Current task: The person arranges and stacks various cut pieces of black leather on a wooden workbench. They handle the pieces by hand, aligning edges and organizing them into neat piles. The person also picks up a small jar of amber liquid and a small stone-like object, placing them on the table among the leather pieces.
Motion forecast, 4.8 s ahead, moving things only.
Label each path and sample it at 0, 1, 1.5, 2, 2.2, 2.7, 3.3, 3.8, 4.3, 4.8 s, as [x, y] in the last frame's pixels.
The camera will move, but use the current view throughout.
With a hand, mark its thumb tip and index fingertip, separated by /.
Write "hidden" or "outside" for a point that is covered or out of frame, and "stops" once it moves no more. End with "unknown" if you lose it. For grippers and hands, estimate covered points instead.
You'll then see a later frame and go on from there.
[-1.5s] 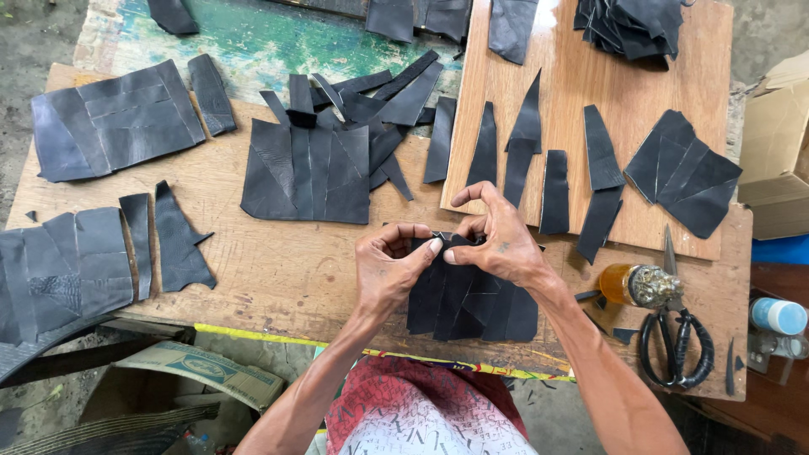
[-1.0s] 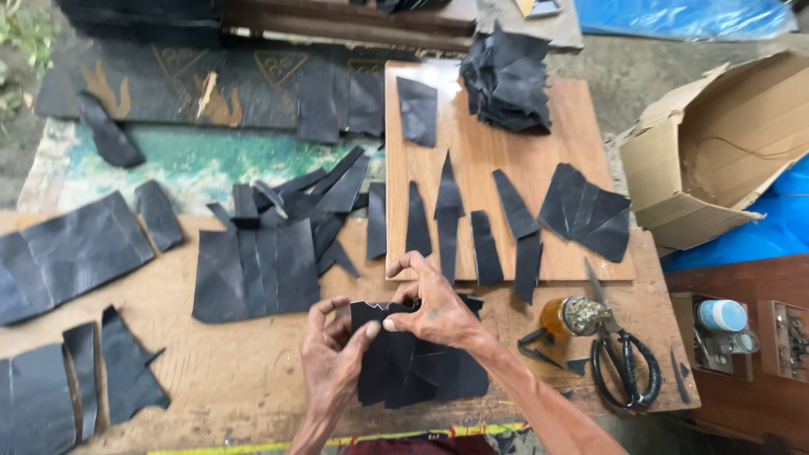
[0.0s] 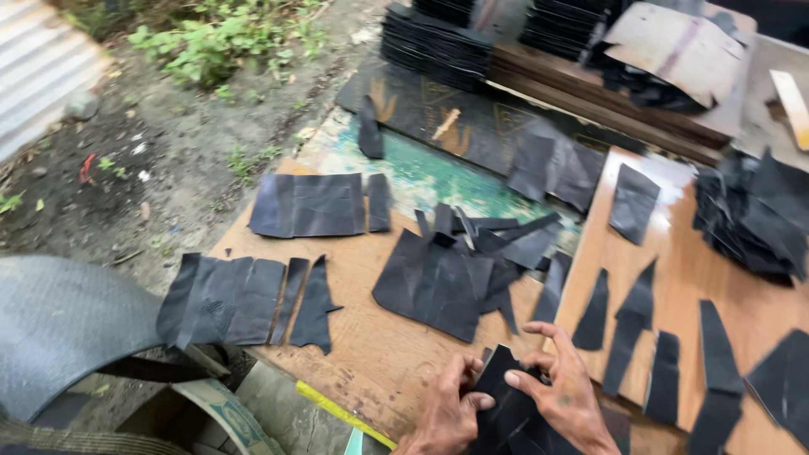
black leather patchwork panel with jagged edge: [521, 417] [525, 385] [524, 406] [512, 424] [511, 422] [529, 404] [605, 356] [614, 347] [615, 343] [587, 334]
tapered black leather scrap: [369, 128] [390, 125] [460, 369] [456, 365] [442, 369] [447, 349] [516, 317] [529, 313] [531, 308] [509, 313]
left hand: [488, 396]/[486, 364] [388, 145]/[398, 136] [488, 392]/[479, 356] [482, 392]/[467, 357] [470, 381]/[459, 350] [451, 385]/[450, 345] [512, 363]/[523, 307] [528, 357]/[536, 300] [532, 364]/[534, 298] [508, 363]/[512, 297]
right hand: [509, 381]/[526, 331] [505, 358]/[508, 327] [517, 398]/[531, 375] [491, 410]/[483, 394] [475, 413]/[468, 396] [491, 438]/[518, 411] [560, 386]/[588, 360] [573, 381]/[601, 354] [573, 379]/[602, 352] [550, 371]/[579, 336]

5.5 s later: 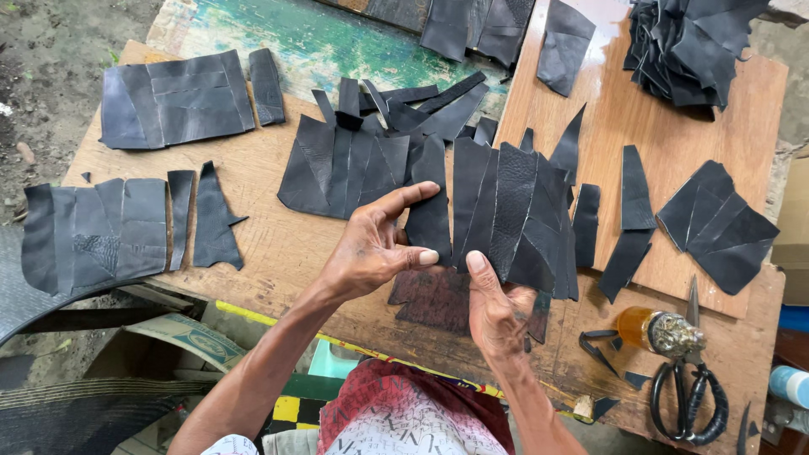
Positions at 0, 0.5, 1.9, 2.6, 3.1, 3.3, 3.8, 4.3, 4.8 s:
black leather patchwork panel with jagged edge: [512, 219] [511, 221] [516, 231] [529, 226] [524, 227] [522, 235] [466, 264] [481, 265] [484, 263]
tapered black leather scrap: [429, 206] [430, 209] [430, 206] [439, 204] [437, 208] [432, 211] [403, 246] [408, 243] [417, 238]
left hand: [435, 257]/[435, 187] [436, 259]/[437, 191] [442, 260]/[438, 193] [448, 246]/[446, 187] [444, 247]/[442, 190] [448, 244]/[441, 195] [416, 269]/[417, 220] [416, 258]/[422, 214] [418, 250]/[429, 212]
right hand: [478, 259]/[495, 231] [478, 263]/[498, 229] [457, 270]/[479, 249] [474, 264]/[509, 234] [467, 267]/[510, 238] [457, 270]/[490, 247] [464, 256]/[486, 214] [450, 238]/[474, 217] [450, 241]/[456, 216]

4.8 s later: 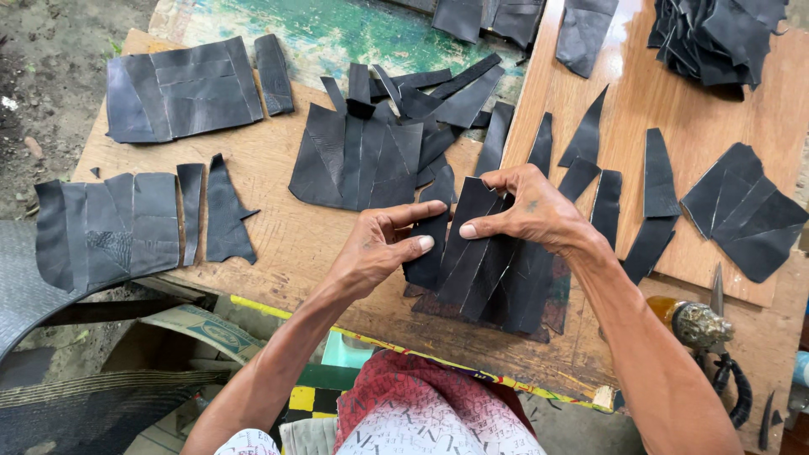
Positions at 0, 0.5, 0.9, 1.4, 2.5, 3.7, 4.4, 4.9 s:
black leather patchwork panel with jagged edge: [499, 259] [498, 262] [498, 261] [500, 263] [502, 271] [504, 271] [504, 274] [504, 277]
tapered black leather scrap: [430, 234] [432, 232] [435, 228] [442, 236] [439, 250] [441, 249] [445, 255] [443, 258]
left hand: [431, 246]/[441, 206] [436, 249]/[444, 207] [438, 247]/[446, 205] [446, 252]/[453, 204] [453, 231]/[452, 199] [455, 221]/[455, 189] [459, 209]/[459, 190] [462, 215]/[457, 185]
right hand: [464, 236]/[470, 210] [468, 237]/[485, 185] [472, 235]/[470, 199] [474, 239]/[472, 201] [474, 239]/[479, 208] [477, 227]/[482, 192] [484, 219]/[489, 192] [481, 223]/[489, 196]

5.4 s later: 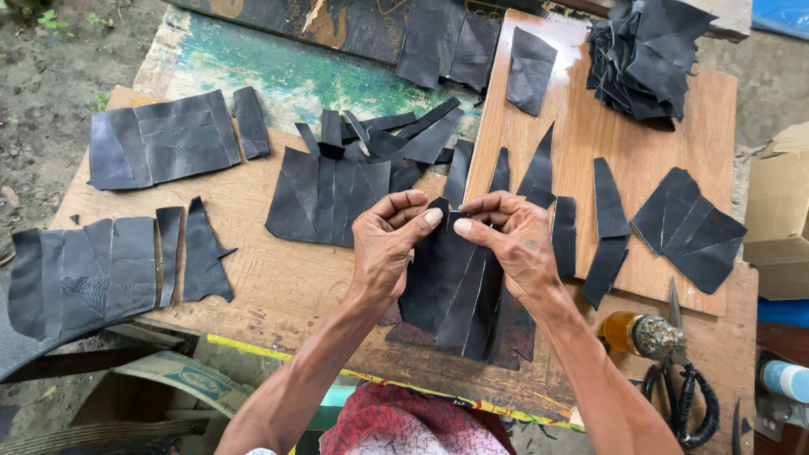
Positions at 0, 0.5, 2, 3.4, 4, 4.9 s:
black leather patchwork panel with jagged edge: [478, 288] [474, 283] [470, 286] [470, 286] [470, 290] [463, 296]
left hand: [433, 215]/[423, 196] [438, 207]/[429, 188] [433, 219]/[430, 201] [437, 216]/[429, 206] [437, 229]/[429, 208] [435, 236]/[438, 213]
right hand: [460, 229]/[464, 210] [460, 220]/[465, 200] [456, 229]/[459, 208] [461, 226]/[465, 207] [456, 236]/[460, 202] [453, 246]/[471, 203]

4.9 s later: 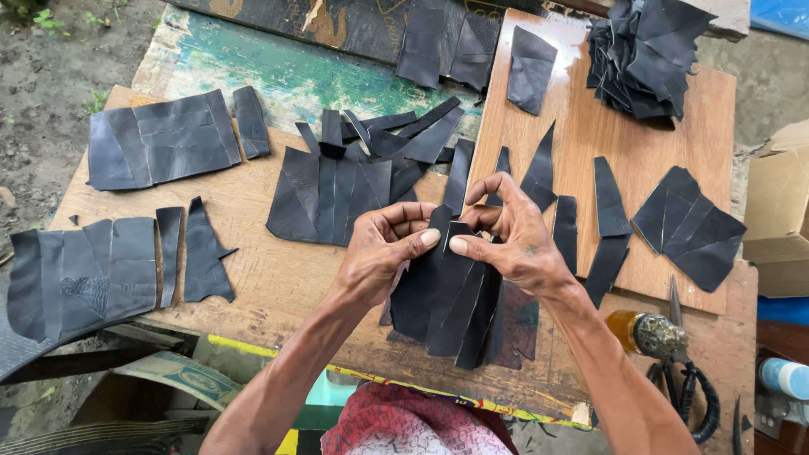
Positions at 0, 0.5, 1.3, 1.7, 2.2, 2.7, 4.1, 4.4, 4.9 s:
black leather patchwork panel with jagged edge: [463, 297] [464, 297] [462, 295] [471, 294] [455, 321] [446, 314] [437, 331] [434, 322] [443, 331]
tapered black leather scrap: [417, 278] [420, 278] [411, 259] [416, 256] [403, 284] [387, 280] [372, 292] [365, 286] [375, 292]
reddish-brown rectangular template: [512, 326] [512, 326] [512, 326] [512, 326] [512, 326] [512, 326] [501, 324] [520, 323] [530, 332]
left hand: [435, 236]/[438, 213] [438, 236]/[436, 207] [439, 253]/[426, 220] [433, 285]/[433, 269] [414, 308]/[408, 307] [387, 284]/[378, 258] [382, 315]/[356, 280] [375, 310]/[357, 276] [367, 245]/[361, 198]
right hand: [453, 247]/[471, 203] [455, 243]/[476, 205] [450, 248]/[473, 200] [478, 270]/[489, 217] [464, 288]/[469, 233] [614, 272]/[623, 256] [512, 347]/[537, 297] [529, 337]/[542, 293] [523, 336]/[530, 309]

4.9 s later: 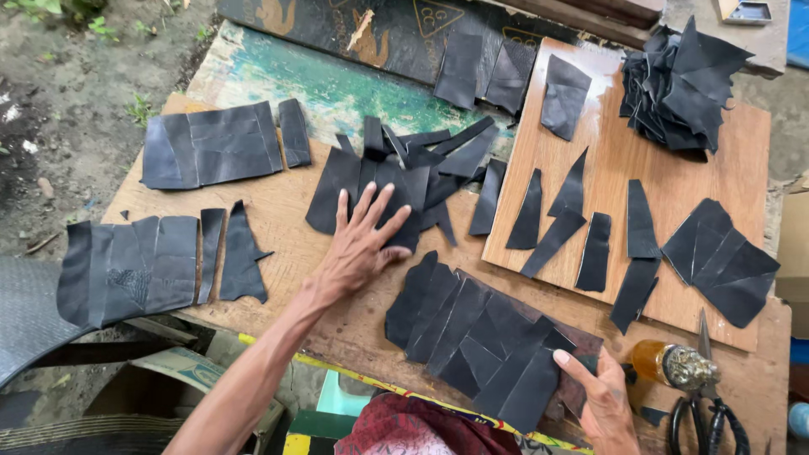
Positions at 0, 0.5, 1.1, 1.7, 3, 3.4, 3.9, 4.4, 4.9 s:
black leather patchwork panel with jagged edge: [478, 344] [418, 297] [384, 247] [377, 219] stops
tapered black leather scrap: [411, 300] [354, 267] [321, 252] [325, 218] hidden hidden hidden hidden hidden
reddish-brown rectangular template: [562, 351] [505, 301] [559, 198] [370, 264] [382, 227] [380, 227] [377, 230] [378, 230] [384, 230]
squarish black leather patchwork panel: [367, 200] [370, 141] [375, 150] stops
bunch of narrow black leather offcuts: [430, 154] [438, 122] [440, 132] stops
left hand: [410, 254]/[407, 207] [403, 165]/[385, 126] [321, 228]/[297, 190] [316, 275]/[319, 254] [331, 238]/[318, 252] [332, 236]/[318, 248] [326, 242]/[315, 248] stops
right hand: [559, 356]/[566, 329] [499, 304]/[511, 279] [610, 213]/[666, 212] [494, 262]/[500, 241] [464, 239]/[459, 222] [463, 238]/[458, 220] [463, 243]/[454, 223] [462, 244]/[453, 224] [463, 245]/[456, 229]

